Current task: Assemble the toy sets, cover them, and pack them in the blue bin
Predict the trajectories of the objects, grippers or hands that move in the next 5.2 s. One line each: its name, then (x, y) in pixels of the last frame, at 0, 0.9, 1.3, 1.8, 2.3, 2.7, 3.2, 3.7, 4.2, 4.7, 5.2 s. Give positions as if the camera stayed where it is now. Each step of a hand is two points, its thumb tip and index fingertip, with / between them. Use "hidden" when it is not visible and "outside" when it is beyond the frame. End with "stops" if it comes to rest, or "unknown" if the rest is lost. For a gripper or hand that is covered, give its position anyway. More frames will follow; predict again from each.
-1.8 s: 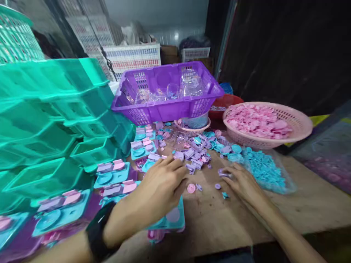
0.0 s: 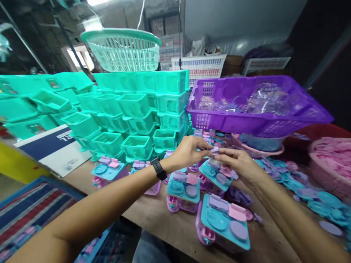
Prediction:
small purple disc: (215, 150) hidden hidden hidden hidden (179, 165) stops
small purple disc: hidden hidden hidden hidden hidden (235, 167) (145, 175) (147, 174) stops
left hand: (211, 152)/(214, 151) (170, 167)/(180, 169) (163, 170)/(179, 172) (166, 166)/(179, 170) (168, 164)/(181, 168) (159, 162)/(174, 160) (120, 181)/(136, 172) (132, 188)/(148, 176) (134, 182)/(147, 177) (135, 181)/(147, 177) (136, 180)/(148, 177)
right hand: (210, 157)/(209, 154) (180, 165)/(179, 167) (179, 167)/(180, 169) (264, 185)/(256, 182) (252, 190)/(246, 188) (236, 169)/(235, 163) (142, 177)/(141, 177) (151, 175)/(149, 180) (175, 165)/(173, 163) (237, 177)/(243, 182) (239, 172)/(244, 176)

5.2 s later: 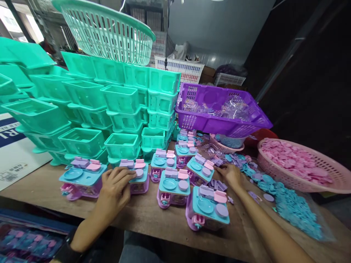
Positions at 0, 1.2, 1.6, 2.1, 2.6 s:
left hand: (127, 181)/(139, 177) (126, 183)/(134, 173) (80, 185)/(83, 176) (69, 194)/(90, 171) (67, 196)/(90, 177)
right hand: (216, 166)/(219, 169) (126, 182)/(116, 180) (75, 185)/(76, 182) (90, 176)/(92, 179) (90, 187)/(80, 183)

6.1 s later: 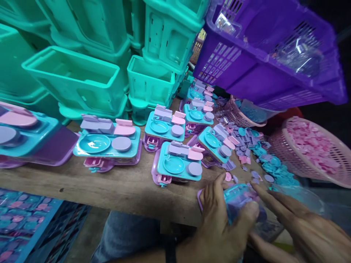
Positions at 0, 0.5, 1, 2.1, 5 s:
teal and purple toy kitchen set: (239, 205) (238, 204) (239, 206) (258, 199) (266, 165)
teal and purple toy kitchen set: (216, 145) (216, 145) (216, 145) (216, 145) (242, 209)
clear plastic cover: (258, 208) (251, 211) (253, 217) (263, 198) (277, 163)
left hand: (249, 209)/(225, 176) (250, 207)/(229, 186) (245, 208)/(227, 188) (252, 190)/(263, 174) (254, 237)/(232, 188)
right hand: (250, 225)/(245, 185) (243, 174)/(227, 177) (239, 174)/(233, 188) (244, 195)/(259, 167) unknown

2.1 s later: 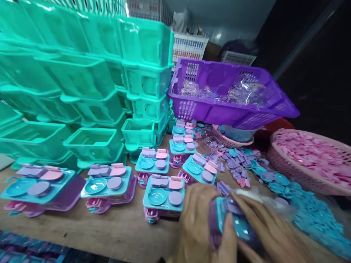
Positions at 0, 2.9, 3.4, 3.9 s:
teal and purple toy kitchen set: (233, 223) (242, 185) stops
teal and purple toy kitchen set: (200, 170) (233, 241) (230, 243) (238, 242)
clear plastic cover: (244, 223) (248, 181) stops
clear plastic cover: hidden (236, 232) (236, 235) (243, 238)
left hand: (220, 212)/(220, 193) outside/(214, 215) outside/(212, 211) (246, 249)/(220, 217)

